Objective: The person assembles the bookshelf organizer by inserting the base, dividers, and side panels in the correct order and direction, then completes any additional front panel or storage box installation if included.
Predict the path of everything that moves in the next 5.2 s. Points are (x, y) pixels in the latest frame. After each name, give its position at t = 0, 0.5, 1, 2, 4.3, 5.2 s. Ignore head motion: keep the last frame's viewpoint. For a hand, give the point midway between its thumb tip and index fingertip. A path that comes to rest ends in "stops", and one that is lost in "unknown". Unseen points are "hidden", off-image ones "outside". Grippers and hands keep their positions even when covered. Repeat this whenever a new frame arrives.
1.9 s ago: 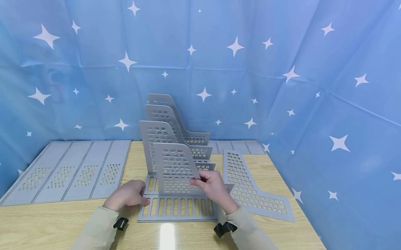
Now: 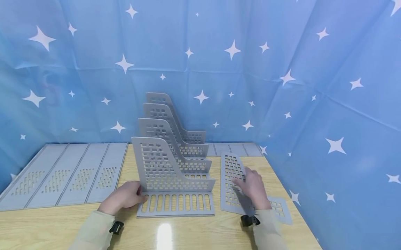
gray perforated L-shaped divider: (242, 192) (242, 191) (240, 171) (243, 191) (159, 195) (172, 208)
left hand: (148, 198) (148, 198) (148, 198) (144, 213) (146, 205) (138, 144)
right hand: (241, 174) (247, 188) (252, 171) (250, 197) (217, 214) (230, 197)

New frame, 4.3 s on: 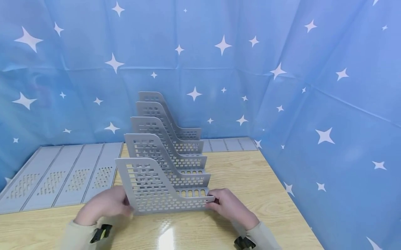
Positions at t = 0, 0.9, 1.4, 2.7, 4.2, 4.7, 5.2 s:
gray file rack with slotted base: (171, 165) (171, 162) (167, 160) (226, 157) (234, 162) (234, 161) (226, 159)
gray perforated L-shaped divider: (155, 161) (153, 166) (145, 170) (219, 172) (231, 179) (232, 181) (225, 177)
gray perforated L-shaped divider: (152, 190) (153, 196) (146, 199) (221, 197) (237, 205) (241, 208) (233, 202)
large gray grooved back panel: (62, 176) (62, 176) (62, 176) (63, 177) (113, 193) (139, 189) (144, 186)
left hand: (143, 202) (132, 143) (105, 149) (101, 176) (132, 187) (159, 188) (163, 184)
right hand: (213, 208) (225, 191) (208, 160) (265, 144) (272, 148) (272, 147) (261, 142)

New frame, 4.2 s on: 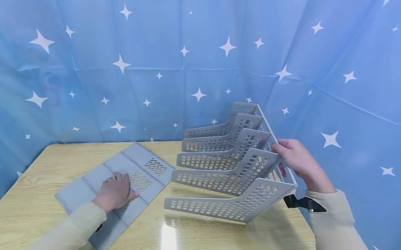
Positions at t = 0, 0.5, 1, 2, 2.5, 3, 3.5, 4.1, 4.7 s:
gray file rack with slotted base: (237, 163) (237, 163) (229, 160) (227, 161) (226, 160) (229, 159) stops
gray perforated L-shaped divider: (233, 181) (235, 183) (227, 178) (227, 180) (226, 177) (229, 178) (229, 179) (220, 182) (228, 177)
gray perforated L-shaped divider: (239, 207) (243, 210) (235, 203) (233, 204) (235, 201) (240, 198) (240, 199) (235, 201) (238, 200)
large gray grooved back panel: (117, 191) (142, 188) (147, 184) (149, 176) (149, 175) (149, 174) stops
left hand: (136, 185) (162, 187) (166, 184) (157, 185) (155, 190) (155, 190) (154, 190) (155, 190) (178, 189)
right hand: (276, 150) (275, 149) (265, 144) (263, 144) (204, 199) (215, 199) (217, 201) (225, 175) (267, 147)

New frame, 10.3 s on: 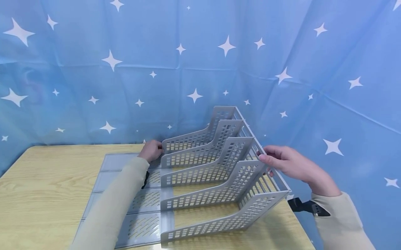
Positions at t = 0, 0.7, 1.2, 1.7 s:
left hand: (169, 151) (170, 152) (142, 149) (110, 182)
right hand: (265, 160) (266, 160) (268, 148) (257, 148)

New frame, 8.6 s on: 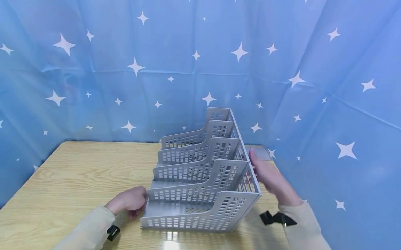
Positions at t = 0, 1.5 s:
gray file rack with slotted base: (210, 174) (222, 166)
gray perforated L-shaped divider: (210, 190) (223, 187)
gray perforated L-shaped divider: (213, 217) (224, 216)
large gray grooved back panel: (185, 191) (194, 180)
left hand: (146, 206) (154, 180)
right hand: (248, 157) (271, 151)

